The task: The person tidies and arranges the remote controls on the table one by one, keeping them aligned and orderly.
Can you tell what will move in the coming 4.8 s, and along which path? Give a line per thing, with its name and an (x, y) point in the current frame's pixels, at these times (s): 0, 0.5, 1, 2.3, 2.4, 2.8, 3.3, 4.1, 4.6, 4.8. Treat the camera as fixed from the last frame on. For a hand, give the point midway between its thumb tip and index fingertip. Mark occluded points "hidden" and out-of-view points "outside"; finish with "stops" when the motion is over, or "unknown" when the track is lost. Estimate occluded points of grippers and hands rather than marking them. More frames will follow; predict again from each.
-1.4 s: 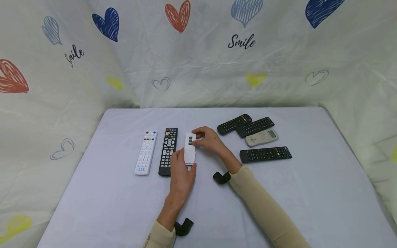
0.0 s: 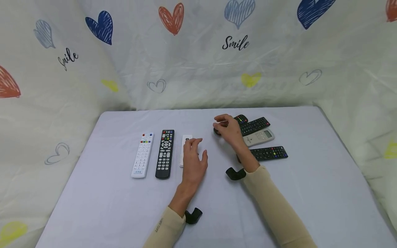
left hand: (210, 146) (213, 144) (216, 143) (221, 135) (220, 135) (222, 133) (222, 132) (219, 134) (221, 136) (223, 137)
right hand: (220, 122) (228, 119) (234, 119) (244, 119) (244, 119) (244, 119) (245, 119) (242, 117) (240, 115) (239, 115)

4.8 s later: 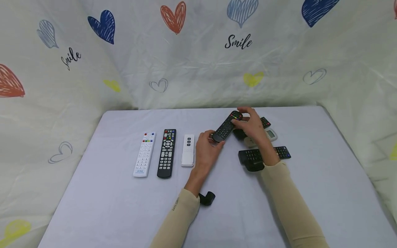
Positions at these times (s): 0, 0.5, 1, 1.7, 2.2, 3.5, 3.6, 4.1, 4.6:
rounded black remote: (227, 126) (226, 129) (225, 131) (221, 136) (220, 139) (215, 144) (214, 145) (212, 147) (210, 147)
left hand: (225, 137) (227, 139) (229, 142) (227, 145) (227, 148) (221, 155) (221, 155) (219, 156) (218, 157)
right hand: (241, 115) (239, 116) (236, 119) (230, 122) (228, 125) (221, 130) (220, 131) (218, 132) (216, 133)

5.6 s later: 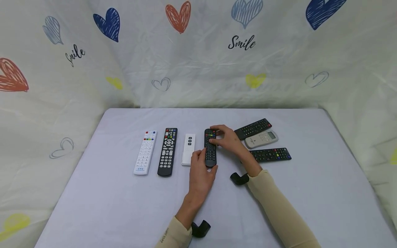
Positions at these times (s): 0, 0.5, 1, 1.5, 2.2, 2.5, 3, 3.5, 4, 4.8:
left hand: (216, 158) (216, 158) (217, 157) (221, 151) (232, 146) (235, 144) (238, 143) (240, 141) (240, 139) (244, 136)
right hand: (216, 134) (216, 135) (219, 133) (227, 128) (243, 123) (249, 121) (255, 121) (261, 121) (267, 123) (267, 126)

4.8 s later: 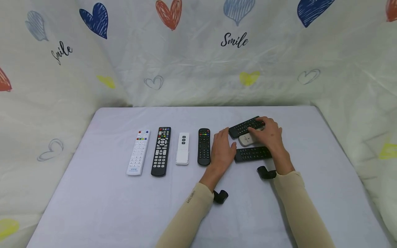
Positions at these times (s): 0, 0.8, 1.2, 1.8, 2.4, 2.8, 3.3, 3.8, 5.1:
rectangular black remote: (246, 127) (244, 129) (243, 128) (240, 128) (235, 130) (228, 134) (223, 137) (223, 140) (227, 145)
beige remote with display: (247, 139) (247, 139) (247, 139) (247, 139) (247, 139) (247, 139) (247, 139) (255, 140) (262, 140)
left hand: (238, 134) (237, 137) (237, 137) (237, 138) (236, 141) (233, 145) (229, 148) (230, 150) (236, 154)
right hand: (260, 124) (257, 123) (257, 122) (253, 119) (248, 118) (240, 121) (233, 124) (232, 126) (233, 131)

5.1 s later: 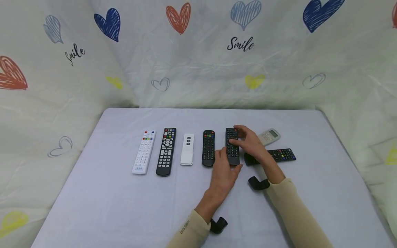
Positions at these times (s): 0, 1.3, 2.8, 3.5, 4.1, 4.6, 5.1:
left hand: (240, 156) (239, 158) (244, 154) (257, 153) stops
right hand: (237, 133) (235, 134) (247, 128) (265, 129) (276, 132) (289, 138) (300, 145)

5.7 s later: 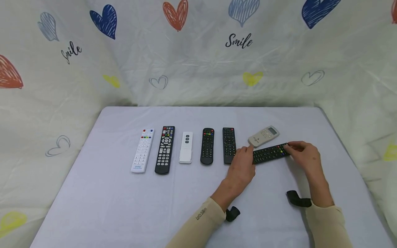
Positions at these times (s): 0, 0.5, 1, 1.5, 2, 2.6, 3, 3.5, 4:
long black remote with colored buttons: (268, 154) (269, 150) (266, 146) (256, 145) (250, 143) (245, 143) (249, 144) (256, 146) (254, 145)
beige remote with display: (264, 136) (264, 136) (264, 136) (264, 136) (264, 136) (264, 136) (278, 130) (284, 129) (282, 130)
right hand: (294, 145) (292, 138) (281, 130) (267, 126) (260, 124) (254, 124) (256, 126) (263, 127) (259, 126)

